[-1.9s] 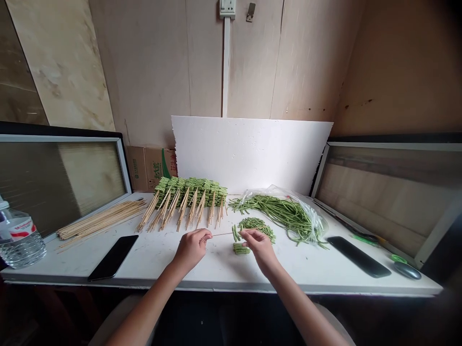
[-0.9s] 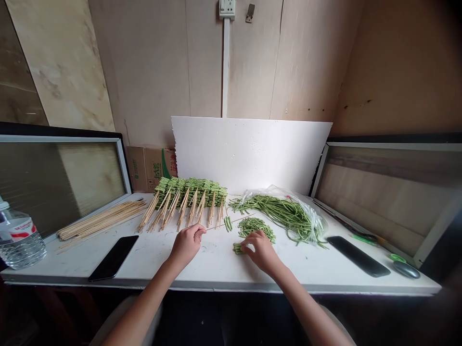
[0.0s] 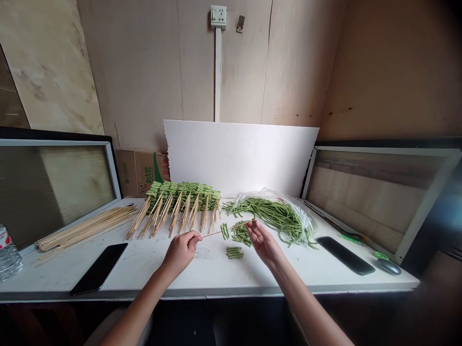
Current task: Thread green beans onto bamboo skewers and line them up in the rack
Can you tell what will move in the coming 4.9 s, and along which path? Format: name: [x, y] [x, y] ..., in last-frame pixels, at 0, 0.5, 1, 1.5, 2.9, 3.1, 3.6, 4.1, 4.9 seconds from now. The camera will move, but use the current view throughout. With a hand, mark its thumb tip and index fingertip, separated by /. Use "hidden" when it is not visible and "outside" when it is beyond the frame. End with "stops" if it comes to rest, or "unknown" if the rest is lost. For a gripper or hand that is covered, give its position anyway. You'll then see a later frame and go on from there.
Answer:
short green bean piece: [253, 224] [253, 224] [250, 225] [234, 234] [226, 226] [227, 228] stops
short green bean piece: hidden hidden hidden hidden [246, 230] [251, 222] stops
right hand: [256, 221]/[252, 221] [256, 221]/[251, 222] [253, 224]/[249, 224] [236, 234]/[236, 239] [245, 229]/[244, 228] [253, 223]/[249, 223] stops

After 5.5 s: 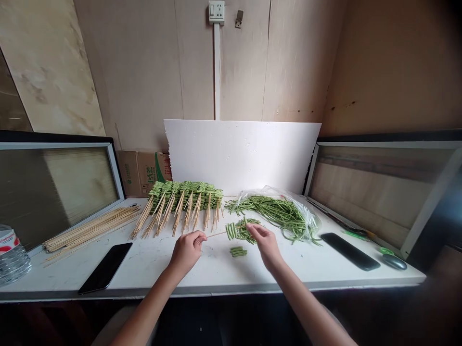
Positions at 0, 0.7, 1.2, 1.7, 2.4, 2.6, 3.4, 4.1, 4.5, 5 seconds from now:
short green bean piece: hidden [237, 248] [255, 228] [256, 220] [254, 223] [241, 231] hidden hidden hidden hidden
short green bean piece: hidden hidden hidden hidden hidden hidden [236, 249] [256, 221] stops
right hand: [248, 225]/[245, 227] [240, 245]/[237, 249] [253, 224]/[251, 226] [259, 219]/[255, 220] [256, 222]/[254, 222] [247, 228]/[245, 229] [237, 247]/[237, 249] [258, 220]/[254, 219] stops

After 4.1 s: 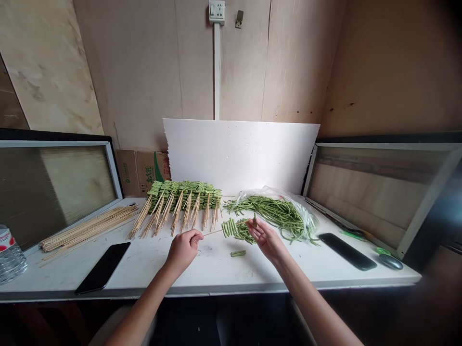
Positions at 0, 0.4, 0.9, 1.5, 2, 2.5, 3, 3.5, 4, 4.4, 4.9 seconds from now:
short green bean piece: [255, 221] [255, 221] [256, 219] [256, 220] [253, 221] [253, 221] [239, 230] hidden hidden hidden hidden
short green bean piece: [238, 252] [238, 252] [238, 252] [238, 252] [238, 252] [238, 252] [238, 252] [237, 251] [250, 229] [254, 221] [254, 220]
right hand: [257, 220]/[253, 219] [257, 220]/[253, 220] [257, 220]/[255, 218] [257, 221]/[256, 220] [255, 222]/[254, 219] [254, 221]/[252, 221] [242, 230]/[240, 230] [238, 251]/[238, 253] [247, 230]/[248, 229] [257, 221]/[253, 221] [256, 221]/[252, 221]

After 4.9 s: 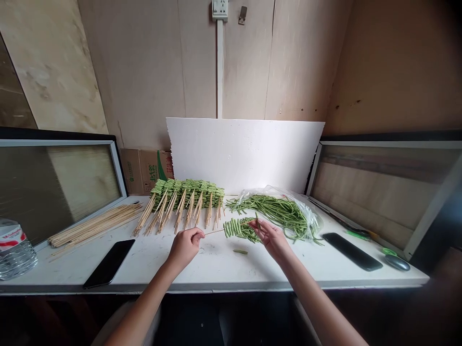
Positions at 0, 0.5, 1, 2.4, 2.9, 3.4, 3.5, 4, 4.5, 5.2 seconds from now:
short green bean piece: [257, 219] [254, 221] [245, 229] hidden hidden hidden hidden hidden hidden hidden
short green bean piece: [240, 252] [240, 252] [240, 252] [257, 222] stops
right hand: [259, 220]/[255, 220] [257, 221]/[254, 221] [250, 225]/[248, 226] [259, 221]/[255, 222] [259, 221]/[255, 221] [259, 221]/[256, 221] stops

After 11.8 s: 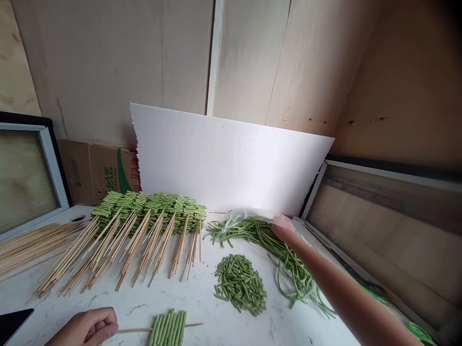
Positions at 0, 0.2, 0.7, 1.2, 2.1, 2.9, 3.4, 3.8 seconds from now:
bamboo skewer: hidden hidden [155, 327] [155, 327] [140, 335] outside stops
short green bean piece: hidden hidden [183, 327] [184, 325] [178, 323] outside outside hidden
whole long green bean: hidden hidden [268, 223] [272, 201] [306, 144] [195, 286] [211, 323] outside
right hand: [273, 223]/[270, 227] [274, 224]/[272, 227] [270, 228]/[267, 229] [274, 205]/[272, 206] [307, 146]/[305, 144] [188, 318]/[198, 309] [223, 341]/[217, 322] outside

